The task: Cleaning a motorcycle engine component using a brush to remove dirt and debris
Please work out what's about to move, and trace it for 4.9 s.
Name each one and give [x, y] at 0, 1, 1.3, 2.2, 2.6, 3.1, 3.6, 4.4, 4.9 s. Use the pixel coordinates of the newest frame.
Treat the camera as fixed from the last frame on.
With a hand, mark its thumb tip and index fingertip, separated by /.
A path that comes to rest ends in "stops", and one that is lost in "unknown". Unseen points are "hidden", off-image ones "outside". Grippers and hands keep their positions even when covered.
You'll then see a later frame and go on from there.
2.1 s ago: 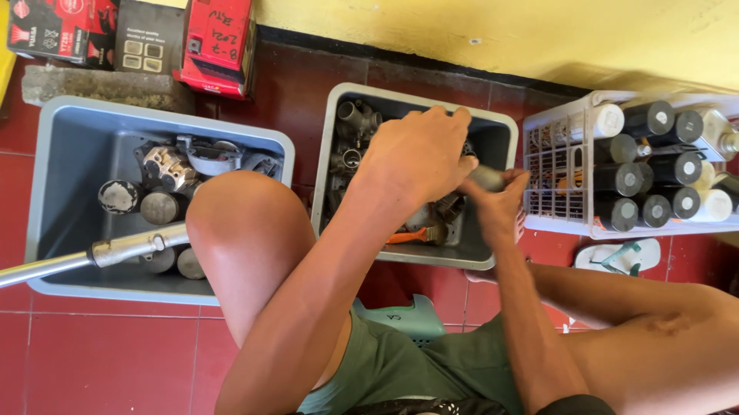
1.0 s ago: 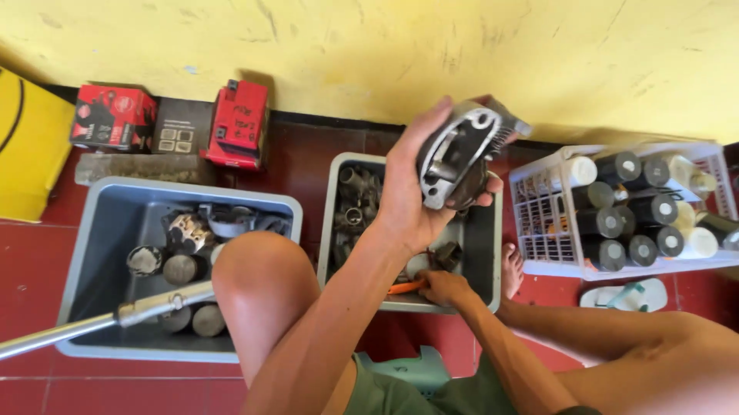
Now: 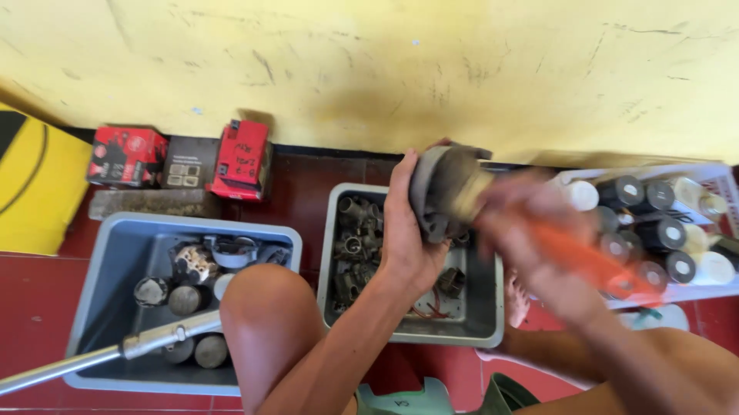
grey metal engine component: [441, 190] [472, 204] [459, 194] [440, 199] [435, 200] [415, 184] [439, 202] [422, 189] [438, 197]
orange-handled paintbrush: [543, 236] [571, 224] [535, 274] [522, 236] [509, 255] [515, 266] [516, 252] [523, 255] [515, 253]
left hand: [410, 154]/[449, 143] [461, 175]/[471, 162] [439, 160]/[459, 148] [419, 156]/[451, 158] [415, 155]/[448, 155] [396, 148]/[427, 147] [418, 160]/[449, 157] [403, 151]/[436, 150] [415, 156]/[444, 153]
right hand: [531, 208]/[509, 197] [525, 200]/[501, 199] [522, 225]/[525, 201] [499, 215]/[510, 187] [476, 227]/[491, 203] [482, 230]/[490, 216] [493, 220]/[497, 204] [491, 221]/[490, 213] [493, 220]/[494, 206]

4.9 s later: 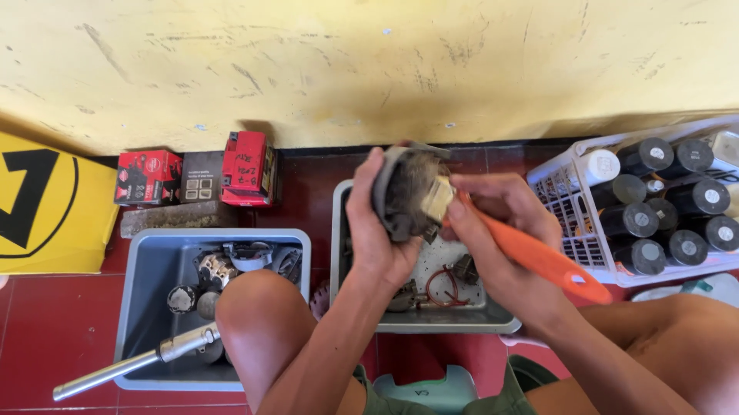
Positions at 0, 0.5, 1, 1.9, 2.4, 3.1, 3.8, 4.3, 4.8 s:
grey metal engine component: [405, 190] [384, 176] [408, 192] [407, 188] [401, 187] [407, 190] [397, 183] [409, 192] [396, 182]
orange-handled paintbrush: [502, 237] [519, 246] [497, 233] [497, 226] [524, 233] [501, 237] [504, 230] [503, 235] [533, 237]
left hand: [374, 152]/[409, 144] [359, 145]/[396, 135] [386, 154]/[413, 148] [383, 150]/[415, 143] [375, 147]/[405, 139] [382, 152]/[412, 145] [376, 147]/[405, 139] [384, 154]/[414, 146] [374, 150]/[404, 141]
right hand: [455, 210]/[456, 195] [453, 217]/[454, 205] [451, 209]/[454, 198] [452, 205]/[452, 192] [466, 203]/[470, 193] [450, 213]/[457, 206] [456, 203]/[467, 202] [455, 212]/[468, 200] [470, 207]/[481, 204]

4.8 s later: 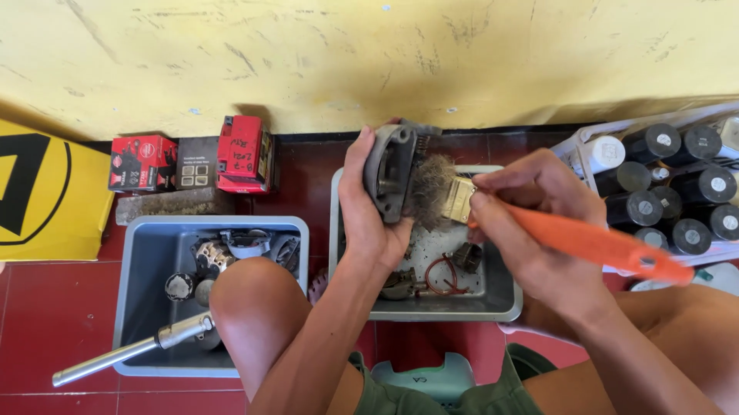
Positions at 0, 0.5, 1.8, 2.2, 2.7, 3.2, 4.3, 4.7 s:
grey metal engine component: [395, 169] [411, 180] [407, 174] [391, 175] [391, 171] [390, 163] [405, 175] [402, 171]
orange-handled paintbrush: [537, 227] [519, 226] [513, 223] [493, 233] [510, 211] [514, 208] [511, 206] [517, 205]
left hand: [372, 135]/[404, 127] [390, 142]/[415, 130] [372, 132]/[405, 123] [355, 137]/[397, 128] [350, 133]/[396, 124] [364, 131]/[393, 119] [380, 131]/[409, 125] [377, 131]/[406, 125]
right hand: [472, 196]/[483, 192] [463, 196]/[470, 186] [462, 193]/[469, 180] [443, 214]/[445, 203] [457, 191]/[464, 180] [451, 185]/[457, 181] [456, 181]/[460, 175] [460, 177]/[466, 173]

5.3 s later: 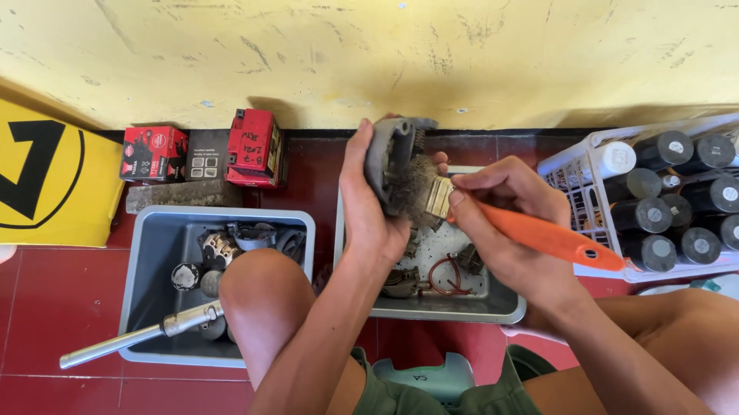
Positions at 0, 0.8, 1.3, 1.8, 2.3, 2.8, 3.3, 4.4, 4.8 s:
grey metal engine component: [394, 165] [429, 174] [418, 171] [419, 179] [411, 167] [427, 175] [434, 188] [411, 157] [426, 160]
orange-handled paintbrush: [508, 224] [536, 192] [497, 248] [475, 256] [445, 268] [554, 166] [518, 195] [491, 242] [506, 204]
left hand: [369, 126]/[403, 123] [395, 135]/[423, 128] [366, 139]/[426, 133] [354, 146]/[429, 140] [341, 147]/[422, 135] [413, 146]/[430, 139] [448, 165]/[452, 156] [464, 181]/[411, 120] [468, 184]/[402, 117]
right hand: [454, 196]/[462, 192] [482, 163]/[489, 161] [460, 211]/[457, 191] [457, 282]/[443, 199] [419, 233]/[413, 219] [512, 156]/[541, 107] [476, 192]/[481, 155] [463, 220]/[473, 190] [511, 293]/[468, 180]

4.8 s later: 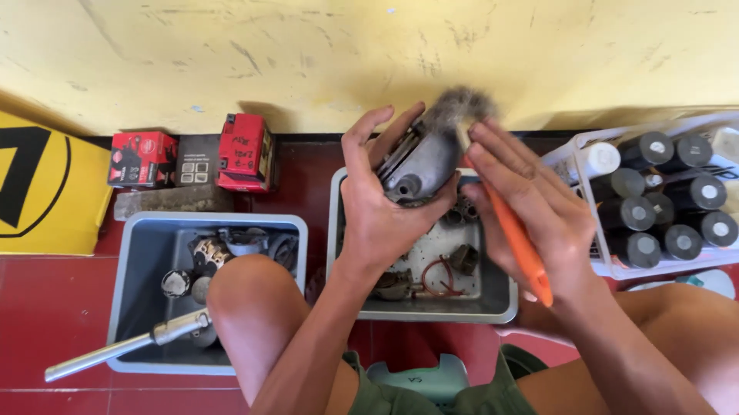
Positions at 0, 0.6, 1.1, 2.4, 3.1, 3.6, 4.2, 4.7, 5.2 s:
grey metal engine component: [418, 161] [417, 157] [402, 153] [430, 145] [419, 159] [408, 161] [404, 155] [418, 148] [437, 155]
orange-handled paintbrush: [497, 202] [446, 264] [478, 223] [606, 138] [489, 238] [523, 210] [421, 285] [556, 215] [532, 239]
left hand: [460, 184]/[394, 119] [436, 170]/[389, 119] [440, 171]/[383, 112] [391, 145]/[421, 126] [396, 144]/[416, 132] [376, 144]/[398, 125] [360, 141]/[398, 127] [393, 154]/[397, 111] [421, 171]/[403, 104]
right hand: [503, 288]/[460, 179] [452, 326]/[414, 220] [450, 217]/[447, 183] [580, 130]/[568, 121] [455, 225]/[444, 185] [474, 188]/[464, 163] [405, 266]/[396, 237] [505, 205]/[509, 179] [494, 210]/[515, 204]

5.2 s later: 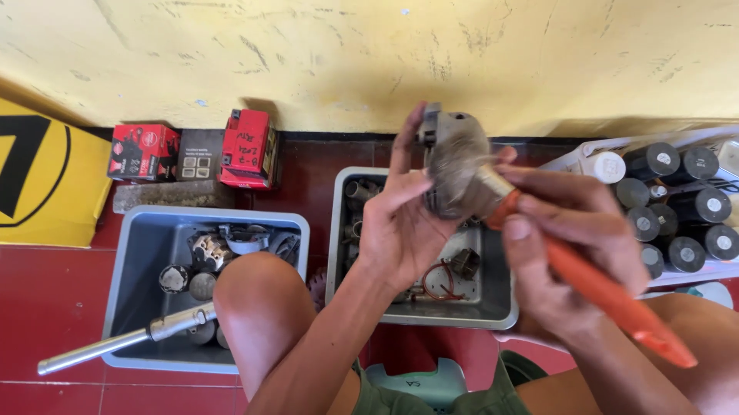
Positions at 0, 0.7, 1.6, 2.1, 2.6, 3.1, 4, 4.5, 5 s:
grey metal engine component: [453, 161] [432, 175] [447, 195] [460, 202] [459, 225] [448, 251] [444, 241] [454, 253] [468, 224]
orange-handled paintbrush: [554, 254] [588, 194] [621, 166] [604, 204] [645, 137] [623, 164] [639, 177] [647, 193] [684, 170]
left hand: [437, 178]/[419, 107] [404, 149]/[413, 107] [405, 172]/[443, 135] [423, 188]/[456, 141] [427, 191]/[502, 152] [423, 231]/[500, 197] [418, 222]/[500, 178] [431, 225]/[515, 173] [463, 214]/[501, 131]
right hand: [515, 222]/[537, 216] [542, 171]/[552, 168] [588, 144]/[607, 145] [554, 177]/[578, 169] [642, 125]/[656, 131] [611, 152]/[621, 151] [628, 166]/[655, 157] [650, 173]/[653, 176] [664, 157]/[634, 162]

